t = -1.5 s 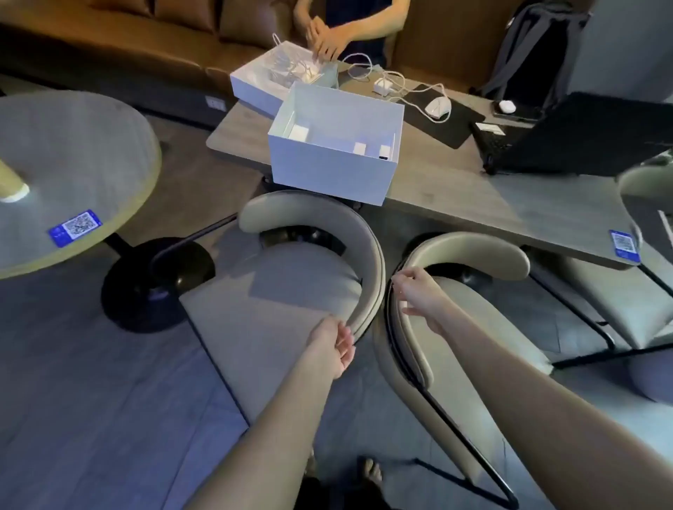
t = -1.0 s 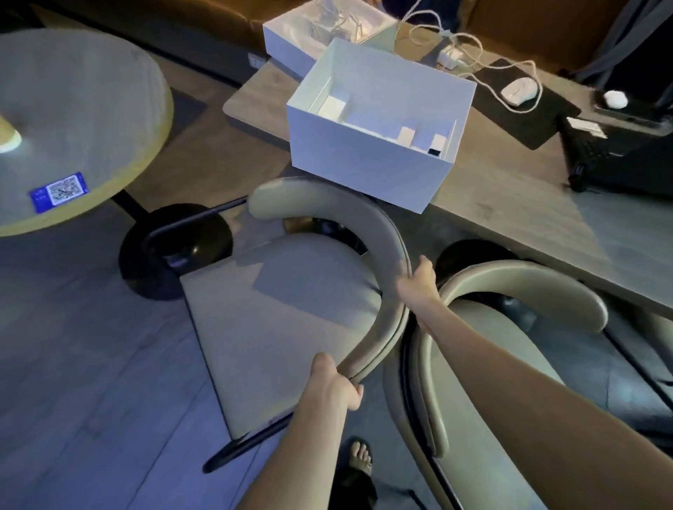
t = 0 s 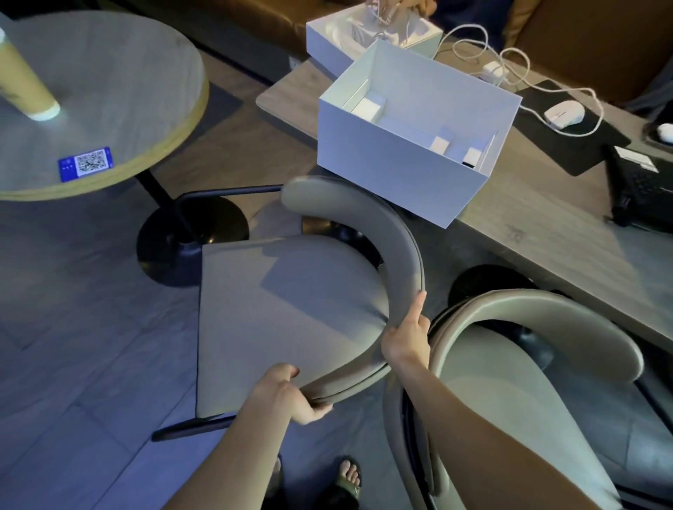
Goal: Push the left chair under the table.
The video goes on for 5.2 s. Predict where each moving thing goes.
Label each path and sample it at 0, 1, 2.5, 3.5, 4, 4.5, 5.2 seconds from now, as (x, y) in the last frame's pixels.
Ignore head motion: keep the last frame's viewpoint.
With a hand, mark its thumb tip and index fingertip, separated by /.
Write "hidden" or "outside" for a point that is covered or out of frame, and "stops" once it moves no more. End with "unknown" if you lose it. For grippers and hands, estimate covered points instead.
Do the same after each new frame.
beige padded chair with black metal frame: (300, 310) (279, 320) (281, 331) (244, 340) (259, 338) (268, 332) (251, 322)
left hand: (314, 371)/(309, 395) (292, 391)/(292, 402) (250, 408)/(235, 409) (183, 383)/(179, 396) (174, 359)/(172, 368) (185, 371)/(173, 384) (149, 350)/(129, 374)
right hand: (397, 330)/(428, 291) (390, 316)/(405, 308) (371, 360)/(376, 376) (342, 341)/(363, 347) (336, 383)/(347, 385) (353, 357)/(363, 368) (321, 351)/(349, 370)

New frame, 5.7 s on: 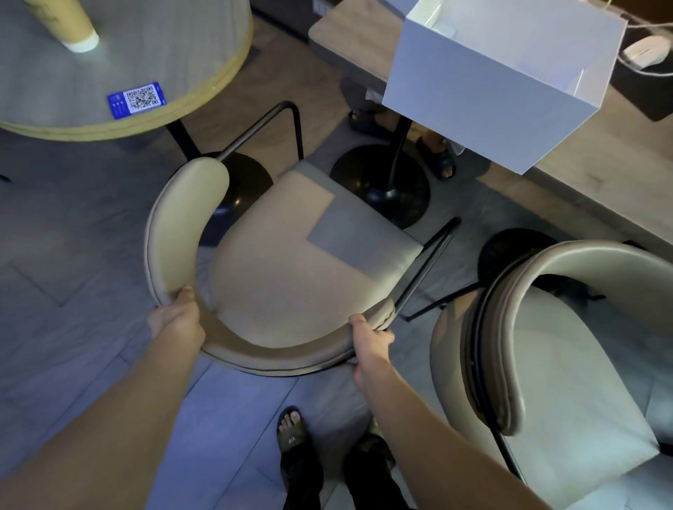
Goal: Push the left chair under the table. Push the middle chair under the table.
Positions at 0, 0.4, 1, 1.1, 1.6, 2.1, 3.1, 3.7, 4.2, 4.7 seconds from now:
beige padded chair with black metal frame: (303, 268) (308, 269) (340, 256) (342, 257) (344, 264) (352, 259) (342, 262) stops
beige padded chair with black metal frame: (563, 379) (563, 379) (563, 379) (563, 379) (563, 379) (563, 379) (592, 381) (597, 382) (587, 404) (596, 422)
left hand: (186, 284)/(173, 311) (202, 288)/(188, 315) (253, 274)/(225, 289) (261, 277)/(234, 291) (269, 281)/(246, 296) (281, 284)/(254, 296) (497, 254)/(485, 246) (528, 279)/(516, 257) (501, 336)/(479, 294) (518, 422)/(475, 391)
right hand: (352, 317)/(375, 329) (370, 317)/(386, 325) (406, 304)/(416, 315) (410, 301)/(422, 315) (422, 305)/(434, 319) (436, 295)/(436, 301) (518, 323)/(485, 304) unknown

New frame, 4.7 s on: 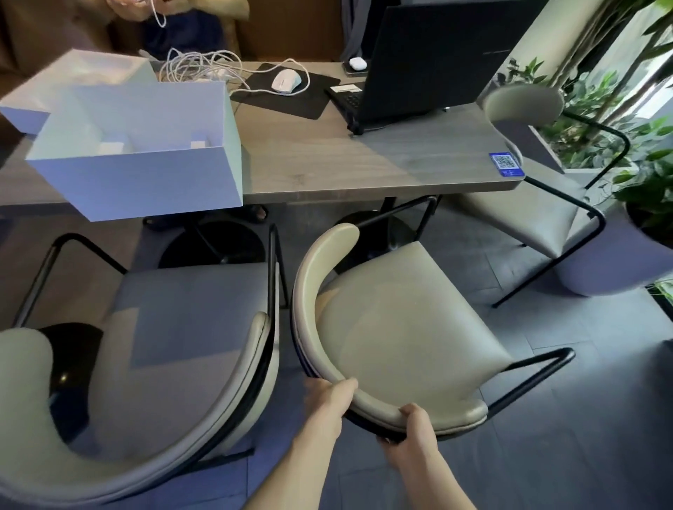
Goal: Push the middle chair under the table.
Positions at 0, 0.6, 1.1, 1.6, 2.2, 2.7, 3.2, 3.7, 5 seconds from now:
beige padded chair with black metal frame: (168, 368) (168, 368) (168, 368) (168, 368) (168, 368) (168, 368) (168, 368) (170, 362) (198, 359)
beige padded chair with black metal frame: (405, 334) (401, 334) (403, 347) (400, 347) (390, 347) (392, 339) stops
left hand: (354, 382)/(323, 384) (321, 319)/(300, 319) (343, 382)/(322, 378) (352, 377)/(323, 391) (335, 385)/(326, 391) (376, 382)/(346, 400) (331, 347)/(325, 354) (269, 344)/(233, 334) (287, 332)/(277, 331)
right hand: (394, 409)/(395, 413) (399, 407)/(398, 409) (445, 438)/(445, 434) (489, 403)/(490, 412) (492, 403)/(500, 405) (508, 360)/(548, 355) (408, 372)/(412, 366) (306, 380)/(331, 343) (306, 364)/(316, 335)

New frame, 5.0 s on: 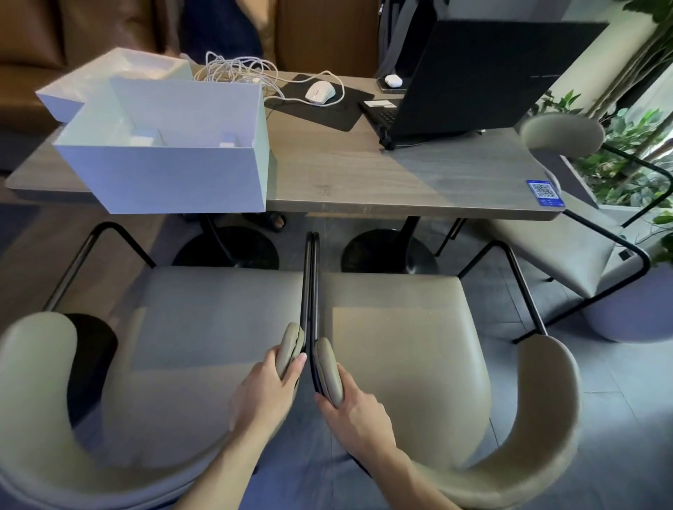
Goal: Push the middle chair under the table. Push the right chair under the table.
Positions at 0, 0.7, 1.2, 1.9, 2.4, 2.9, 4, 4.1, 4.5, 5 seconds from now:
beige padded chair with black metal frame: (200, 368) (191, 366) (191, 361) (199, 337) (199, 337) hidden hidden hidden hidden hidden
beige padded chair with black metal frame: (410, 368) (409, 367) (407, 361) (610, 220) stops
beige padded chair with black metal frame: (563, 231) (563, 231) (563, 231) (563, 231) (563, 231) (563, 231) (548, 216) (547, 217) (547, 226) (544, 215)
left hand: (299, 352)/(287, 349) (296, 350)/(285, 352) (273, 386)/(265, 366) (514, 322)/(510, 333) outside outside unknown
right hand: (317, 391)/(330, 359) (311, 391)/(335, 370) (345, 404)/(343, 405) (661, 392)/(624, 394) outside outside (649, 155)/(643, 161) (642, 158)/(634, 165) (641, 178)/(649, 183) (661, 202)/(671, 204)

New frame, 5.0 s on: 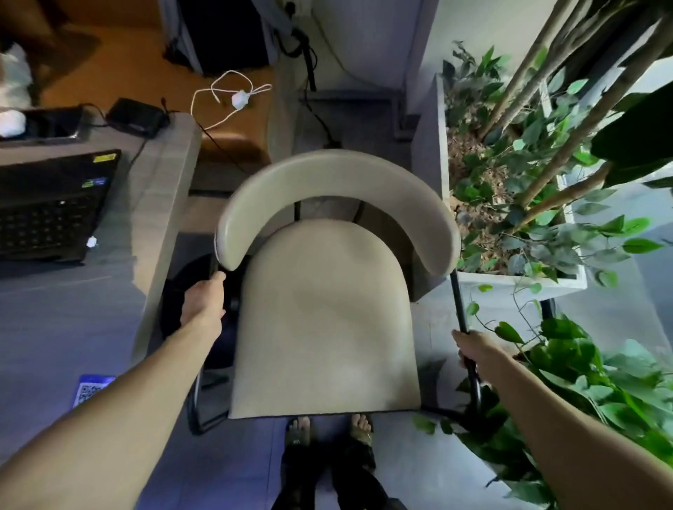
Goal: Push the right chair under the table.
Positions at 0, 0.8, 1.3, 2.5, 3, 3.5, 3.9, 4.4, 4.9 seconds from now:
beige padded chair with black metal frame: (326, 305) (321, 283) (322, 288) (333, 302) (344, 287) (341, 282) (343, 281) (327, 290) (313, 294)
left hand: (222, 273)/(225, 290) (239, 201)/(235, 210) (242, 258)/(219, 244) unknown
right hand: (456, 334)/(457, 348) (402, 373)/(396, 381) (420, 318)/(444, 321) (434, 296)/(441, 296) (430, 327)/(426, 328) (399, 332)/(415, 341) (430, 306)/(442, 315) (399, 345)/(410, 346) (394, 337)/(413, 344)

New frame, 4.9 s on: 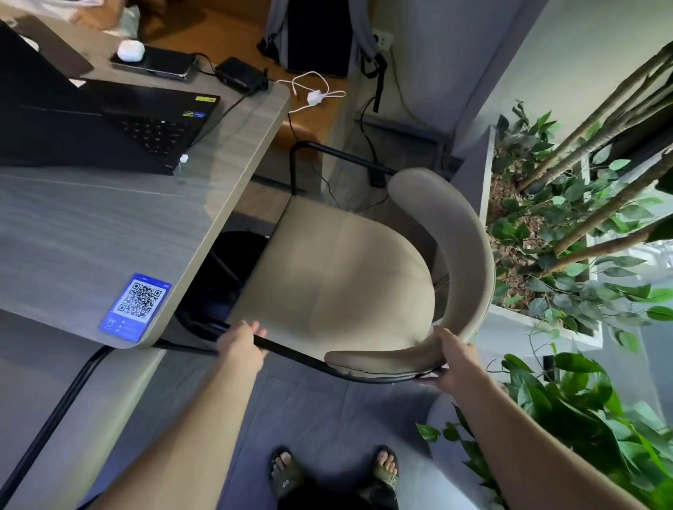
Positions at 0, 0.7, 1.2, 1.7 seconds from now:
beige padded chair with black metal frame: (345, 279) (335, 268) stops
left hand: (246, 320)/(253, 320) (254, 309)/(265, 316) (254, 314)/(263, 321) (256, 317)/(264, 319)
right hand: (427, 326)/(440, 341) (422, 311)/(434, 316) (425, 316)/(434, 317) (426, 318)/(433, 318)

